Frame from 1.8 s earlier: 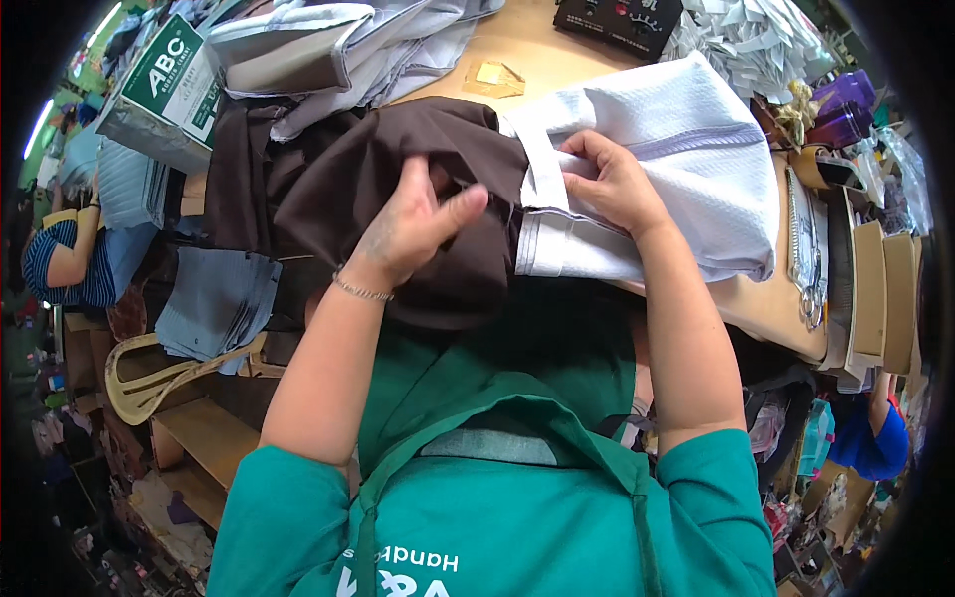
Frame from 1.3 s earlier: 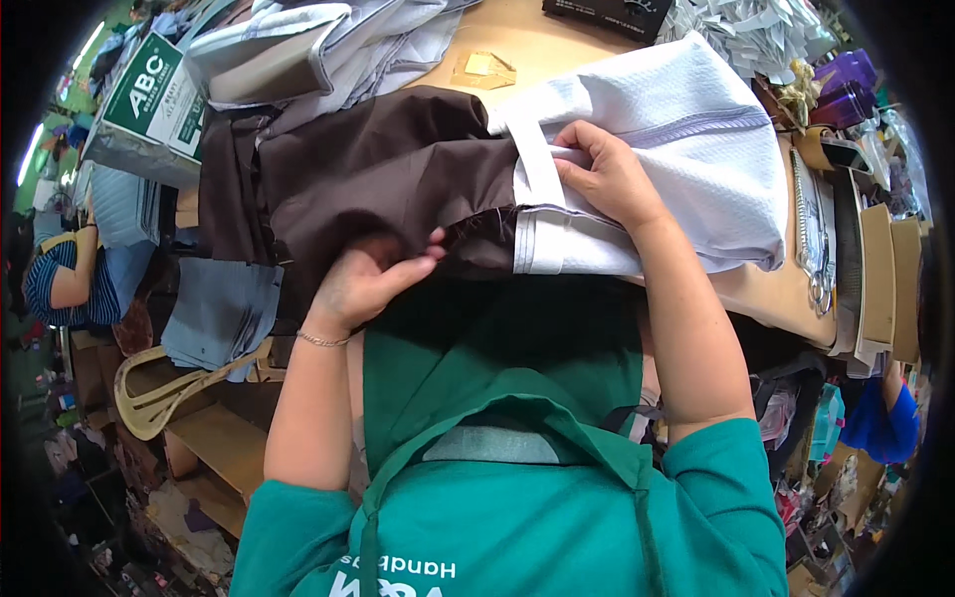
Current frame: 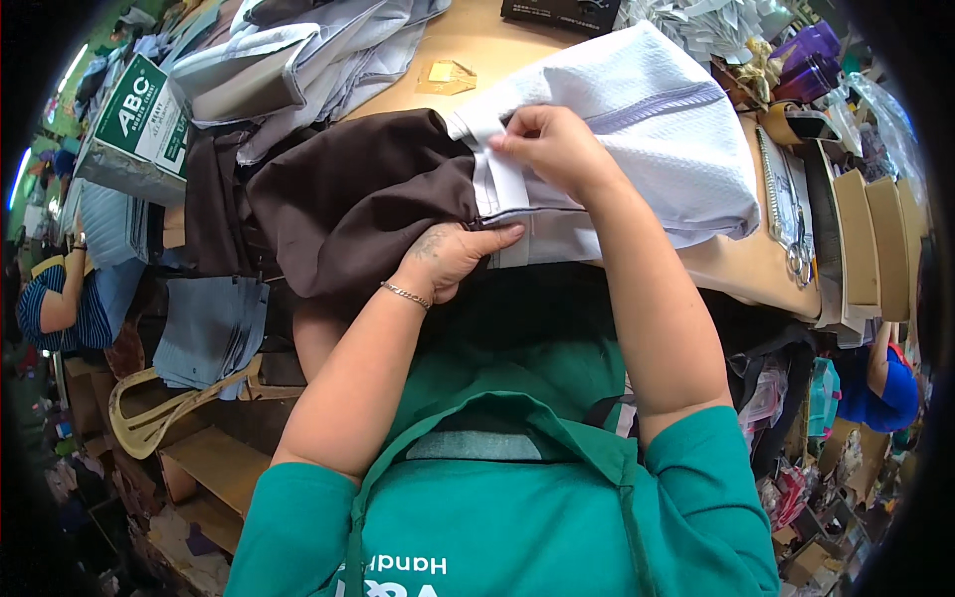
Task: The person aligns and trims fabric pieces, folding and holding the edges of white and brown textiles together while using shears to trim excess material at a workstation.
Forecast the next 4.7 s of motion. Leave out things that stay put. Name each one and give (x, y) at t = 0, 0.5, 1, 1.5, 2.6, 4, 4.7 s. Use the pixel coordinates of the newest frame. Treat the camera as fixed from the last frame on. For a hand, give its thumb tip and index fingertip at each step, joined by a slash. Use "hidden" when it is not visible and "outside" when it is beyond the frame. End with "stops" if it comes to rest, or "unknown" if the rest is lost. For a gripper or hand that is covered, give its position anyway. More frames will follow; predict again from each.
left hand: (522, 231)/(517, 227) (506, 208)/(520, 210) (460, 172)/(516, 186) (459, 169)/(518, 182) (524, 222)/(519, 235) (528, 236)/(530, 215) (524, 242)/(528, 228)
right hand: (489, 142)/(511, 152) (551, 154)/(564, 146) (564, 195)/(554, 189) (524, 201)/(533, 172) (538, 222)/(545, 214) (544, 225)/(548, 223) (549, 230)/(553, 228)

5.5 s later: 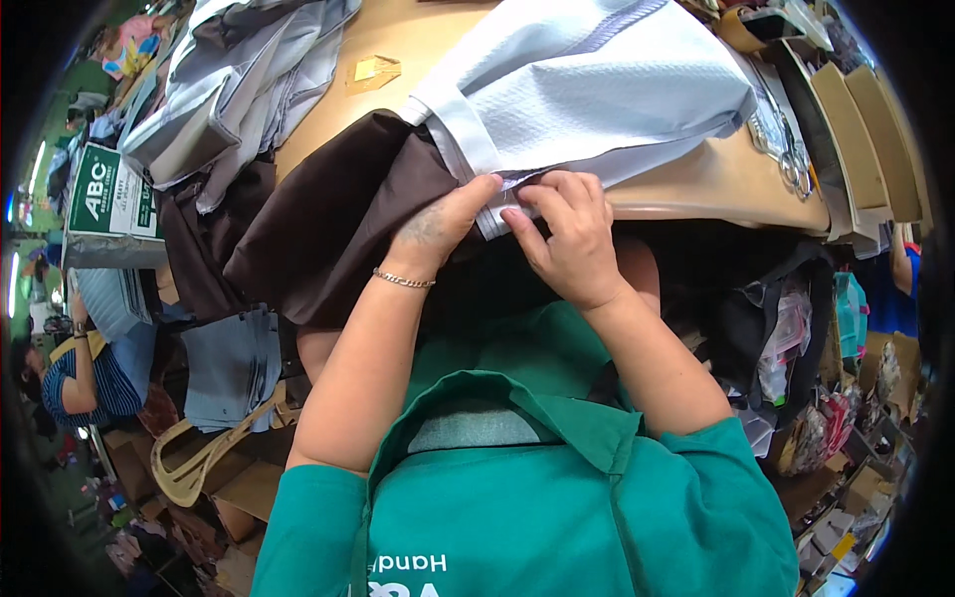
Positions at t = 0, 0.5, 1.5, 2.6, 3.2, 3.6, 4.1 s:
left hand: (496, 181)/(503, 170) (488, 181)/(474, 154) (495, 185)/(472, 153) (475, 175)/(462, 156) (470, 215)/(476, 192) (473, 186)/(487, 161) (484, 191)/(487, 156)
right hand: (514, 215)/(525, 198) (513, 214)/(510, 189) (518, 227)/(527, 209) (508, 211)/(492, 189) (518, 214)/(495, 192) stops

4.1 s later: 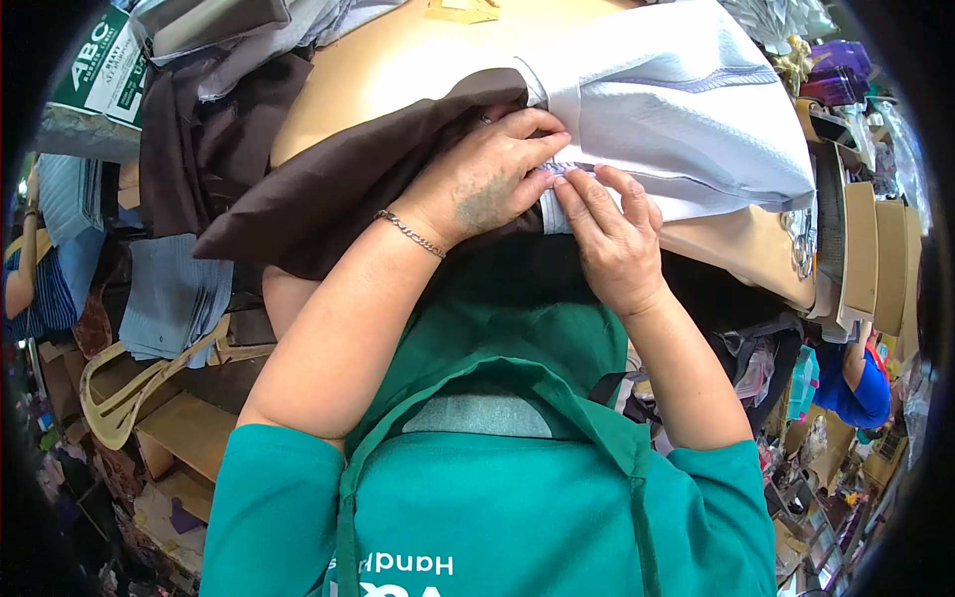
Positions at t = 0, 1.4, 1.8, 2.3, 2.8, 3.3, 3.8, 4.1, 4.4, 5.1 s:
right hand: (574, 216)/(565, 183) (578, 210)/(580, 170) (606, 207)/(609, 170) (642, 204)/(644, 171) (670, 190)/(667, 168) (643, 203)/(632, 172) (599, 208)/(595, 170) (659, 189)/(658, 161) (576, 207)/(574, 178) (526, 224)/(570, 173)

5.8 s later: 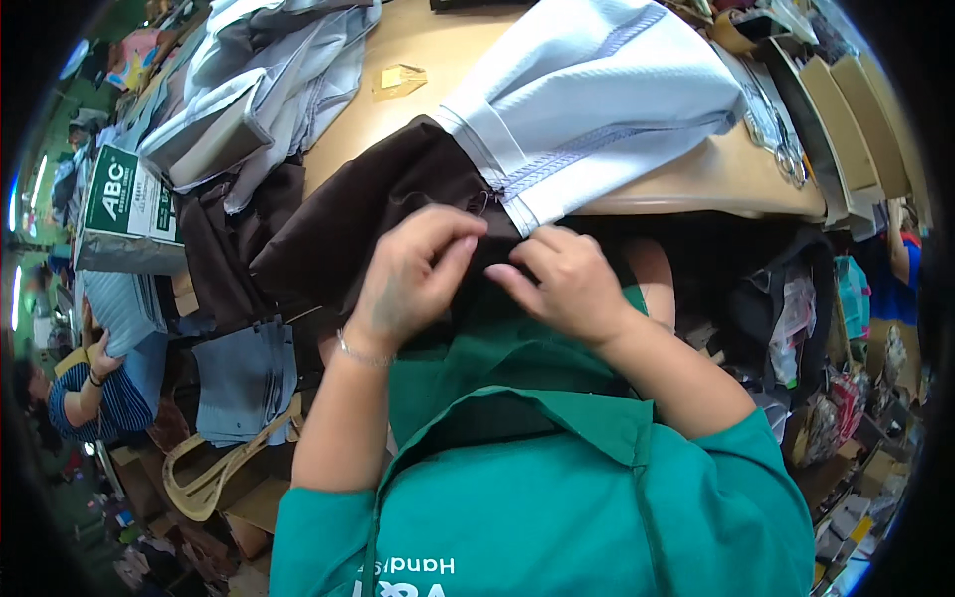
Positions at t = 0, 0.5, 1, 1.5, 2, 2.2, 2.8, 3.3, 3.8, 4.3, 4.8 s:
white fabric bag with brown lining: (500, 146) (507, 146) (516, 167) (575, 163) (585, 206) (578, 216) (593, 229) (599, 235) (610, 242) (596, 220) (482, 140)
left hand: (467, 239)/(474, 221) (480, 269)/(472, 256) (486, 220)/(483, 204) (538, 191)/(529, 173) (592, 218)/(588, 177) (599, 275)/(610, 231) (567, 350)/(600, 305) (577, 365)/(604, 326) (585, 383)/(598, 343) (465, 237)/(481, 232) (278, 218)/(268, 159)
right hand: (503, 271)/(525, 253) (472, 255)/(487, 236) (511, 287)/(523, 284) (551, 298)/(558, 293) (756, 104)/(755, 104) (723, 82)/(717, 93) (721, 79)/(713, 88) (722, 85)/(715, 96) (717, 80)/(710, 87) (743, 89)/(715, 85) (709, 51)/(661, 28)

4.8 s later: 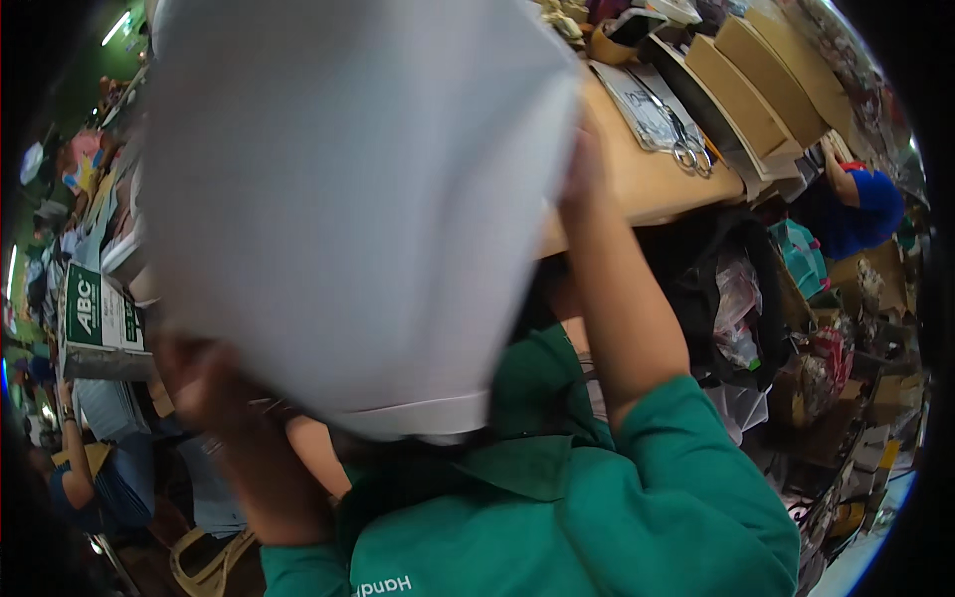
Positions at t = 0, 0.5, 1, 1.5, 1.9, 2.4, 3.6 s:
white fabric bag with brown lining: (358, 239) (329, 258) (358, 286) (371, 255) (378, 243) (378, 250) (374, 260)
left hand: (212, 339)/(196, 292) (448, 315)/(433, 281) (331, 353)/(301, 332) (339, 354)/(302, 332) (391, 360)/(387, 321) (474, 367)/(464, 352) (470, 368)/(454, 352)
right hand: (558, 79)/(509, 73) (482, 208)/(476, 216) (429, 323)/(428, 328) (441, 308)/(431, 302) (455, 268)/(451, 282) (457, 320)/(448, 299) (450, 330)/(451, 322)

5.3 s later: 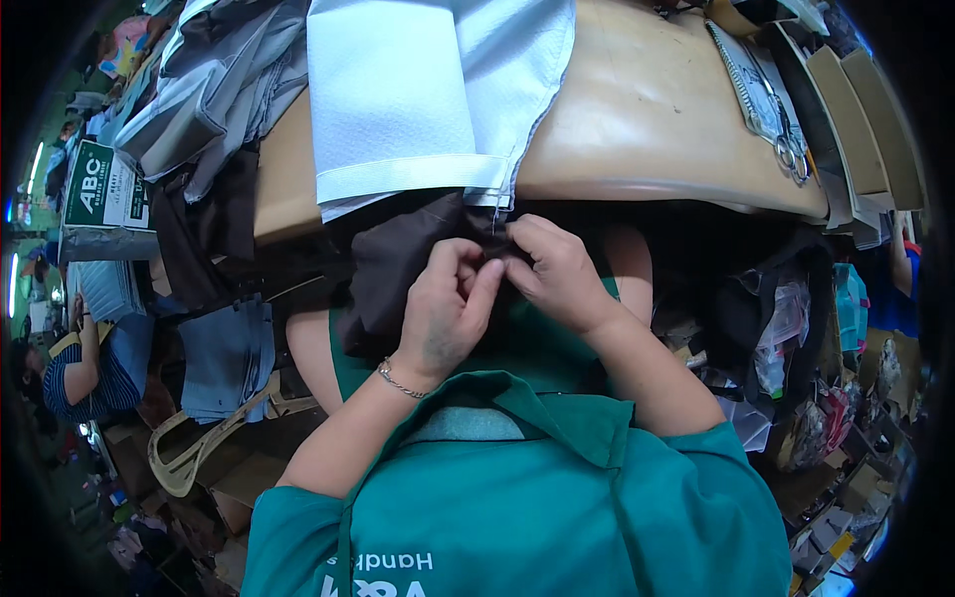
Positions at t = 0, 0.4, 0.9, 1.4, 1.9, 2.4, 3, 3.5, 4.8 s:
white fabric bag with brown lining: (425, 149) (428, 150) (426, 147) (424, 149) (412, 138) (396, 110) (395, 122) (430, 161) (445, 138)
left hand: (502, 277)/(480, 260) (539, 299)/(525, 317) (435, 232)/(493, 303) (487, 285)/(480, 264) (449, 247)/(451, 239) (383, 225)/(390, 214) (385, 156)/(389, 129) (393, 159)/(413, 134) (352, 171)/(353, 135)
right hand: (505, 259)/(508, 244) (512, 264)/(506, 242) (520, 260)/(505, 241) (508, 265)/(498, 235) (483, 274)/(488, 263) (437, 308)/(438, 296) (418, 360)/(416, 341) (427, 181)/(392, 148) (557, 73)/(581, 54)

